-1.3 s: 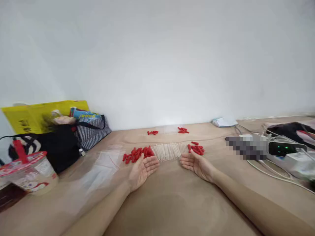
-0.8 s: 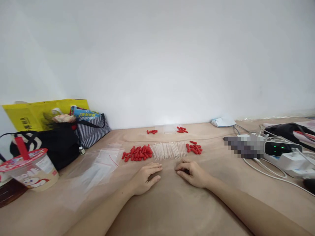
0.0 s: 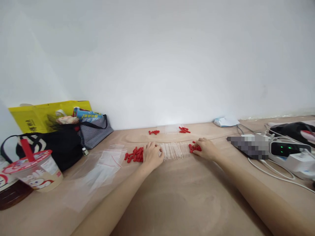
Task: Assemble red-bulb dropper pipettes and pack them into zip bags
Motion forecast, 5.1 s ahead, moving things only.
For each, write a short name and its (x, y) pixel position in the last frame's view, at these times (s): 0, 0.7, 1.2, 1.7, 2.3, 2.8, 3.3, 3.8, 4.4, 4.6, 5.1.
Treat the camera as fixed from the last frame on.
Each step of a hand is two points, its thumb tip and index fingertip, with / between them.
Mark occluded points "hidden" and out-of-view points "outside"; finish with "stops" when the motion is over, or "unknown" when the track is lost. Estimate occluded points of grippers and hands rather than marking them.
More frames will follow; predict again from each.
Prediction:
red rubber bulb: hidden hidden (194, 147) (180, 158) (178, 162) (176, 165) (176, 166) (176, 167) (177, 166) (179, 165) (179, 168)
left hand: (162, 152)/(161, 153) (166, 149)/(163, 147) (165, 148)/(163, 147) (159, 169)/(160, 173) (167, 167)/(166, 170) (168, 167)/(169, 168) (168, 167)/(170, 169) (169, 168)/(172, 169) (170, 169)/(173, 168) (167, 168)/(169, 169) (167, 168)/(169, 172)
right hand: (194, 150)/(195, 149) (198, 150)/(199, 152) (194, 145)/(194, 145) (181, 160)/(179, 157) (179, 164)/(177, 164) (176, 168)/(173, 167) (174, 169)/(172, 171) (173, 169)/(172, 172) (173, 169)/(172, 172) (176, 169)/(175, 168) (176, 171)/(176, 171)

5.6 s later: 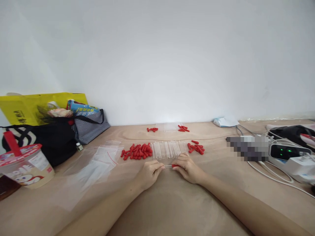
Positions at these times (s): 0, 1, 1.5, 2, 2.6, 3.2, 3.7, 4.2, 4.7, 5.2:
red rubber bulb: (175, 166) (203, 140) (200, 142) stops
clear glass pipette tube: (167, 167) (209, 150) (205, 151) stops
clear glass pipette tube: hidden hidden hidden hidden hidden (167, 154) (165, 160) (166, 161) (167, 163) (167, 166)
left hand: (164, 167)/(166, 171) (166, 170)/(167, 170) (165, 170)/(167, 171) (159, 163)/(158, 165) (169, 147)/(164, 148) (163, 154)/(164, 157) (160, 162)/(165, 161) (160, 163)/(166, 161) (159, 164)/(169, 163) (159, 166)/(168, 165)
right hand: (174, 169)/(172, 169) (201, 142)/(202, 141) (203, 142)/(204, 144) (195, 145)/(199, 148) (176, 166)/(176, 166) (177, 163)/(176, 162) (174, 165)/(170, 163) (174, 163)/(170, 163) (173, 164)/(171, 166) (172, 168)/(170, 169)

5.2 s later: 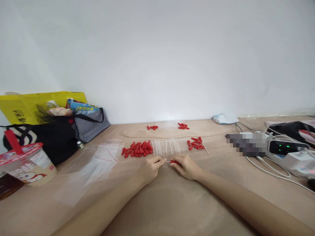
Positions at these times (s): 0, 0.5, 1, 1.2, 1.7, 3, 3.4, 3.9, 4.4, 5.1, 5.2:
red rubber bulb: (174, 162) (174, 161) (174, 150) (185, 132) (202, 138) stops
clear glass pipette tube: (167, 162) (167, 161) (166, 157) (184, 145) (207, 147) stops
red rubber bulb: hidden hidden hidden hidden hidden (180, 144) (173, 164) (177, 156) (174, 160) stops
clear glass pipette tube: hidden hidden hidden hidden hidden hidden (164, 148) (164, 160) (165, 160) (167, 162) (167, 162)
left hand: (159, 163)/(168, 162) (162, 163)/(169, 161) (165, 162)/(164, 159) (161, 159)/(161, 155) (159, 158)/(160, 159) (167, 145)/(164, 145) (163, 149)/(162, 151) (158, 160)/(162, 162) (158, 161)/(163, 162) (157, 163)/(167, 161) (156, 164)/(167, 161)
right hand: (172, 164)/(170, 166) (171, 163)/(169, 164) (168, 155)/(167, 156) (181, 140)/(179, 139) (201, 141)/(203, 142) (181, 144)/(184, 148) (173, 167)/(173, 161) (178, 156)/(176, 156) (172, 164)/(171, 159) (172, 164)/(172, 166) (173, 164)/(172, 166)

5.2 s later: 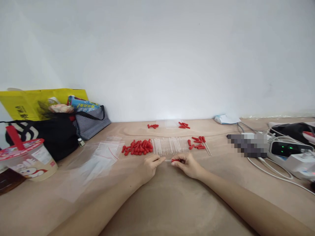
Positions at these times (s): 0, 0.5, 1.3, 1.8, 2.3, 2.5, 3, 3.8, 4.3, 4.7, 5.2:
red rubber bulb: (175, 161) (176, 163) (174, 151) (205, 136) (204, 137) stops
clear glass pipette tube: (167, 161) (168, 163) (166, 155) (209, 146) hidden hidden hidden hidden (209, 148) stops
red rubber bulb: hidden hidden (191, 147) (191, 147) (191, 147) (191, 147) (191, 146) (192, 146) (174, 153) (172, 160) (172, 161)
clear glass pipette tube: hidden hidden hidden hidden hidden hidden hidden (172, 139) (163, 157) (163, 159) (165, 161)
left hand: (156, 163)/(167, 160) (158, 165)/(168, 163) (165, 162)/(168, 157) (165, 165)/(167, 164) (164, 164)/(166, 166) (163, 163)/(163, 166) (170, 145)/(167, 145) (169, 143)/(168, 145) (155, 160)/(162, 160) (160, 161)/(164, 161) (161, 162)/(166, 163)
right hand: (172, 163)/(172, 165) (172, 166)/(171, 167) (169, 155)/(170, 153) (203, 136)/(204, 139) (196, 138)/(197, 139) (188, 147)/(189, 146) (189, 148)/(188, 148) (194, 148)/(191, 148) (175, 156)/(177, 154) (171, 163)/(169, 164) (170, 164)/(170, 166)

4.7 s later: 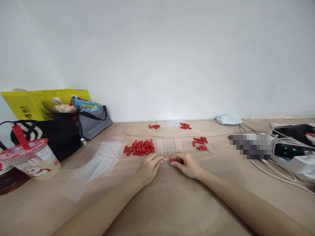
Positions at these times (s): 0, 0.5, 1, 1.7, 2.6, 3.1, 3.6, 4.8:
red rubber bulb: (173, 160) (174, 161) (175, 165) (173, 166) (198, 132) (199, 137) hidden (200, 136)
clear glass pipette tube: (165, 159) (167, 161) (167, 165) (167, 166) (202, 145) (205, 147) hidden (205, 147)
red rubber bulb: hidden hidden hidden hidden hidden hidden (202, 146) (178, 151)
left hand: (161, 161)/(165, 161) (163, 162)/(167, 163) (164, 165)/(168, 167) (165, 167)/(166, 170) (166, 164)/(168, 160) (165, 166)/(167, 164) (163, 161)/(164, 160) (165, 146)/(165, 147)
right hand: (172, 164)/(171, 164) (172, 164)/(172, 166) (171, 168)/(172, 169) (169, 169)/(170, 170) (198, 137)/(196, 137) (199, 144)/(202, 144) (203, 149)/(203, 151) (178, 153)/(177, 154)

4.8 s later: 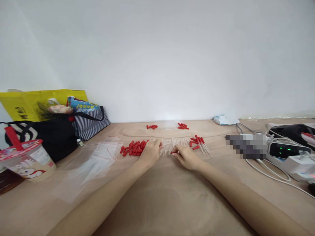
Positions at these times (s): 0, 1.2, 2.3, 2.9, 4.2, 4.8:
red rubber bulb: (175, 152) (171, 161) (171, 153) (201, 135) (196, 138) (196, 135)
clear glass pipette tube: (165, 145) (164, 161) (163, 158) (205, 146) (201, 148) (201, 147)
left hand: (161, 146)/(162, 148) (155, 162)/(165, 161) (163, 161)/(164, 159) (162, 165)/(164, 156) (166, 150)/(165, 150) (174, 144)/(169, 140)
right hand: (174, 154)/(173, 155) (169, 163)/(166, 165) (167, 158)/(167, 156) (200, 138)/(201, 138) (193, 139)/(193, 140) (198, 131)/(196, 133)

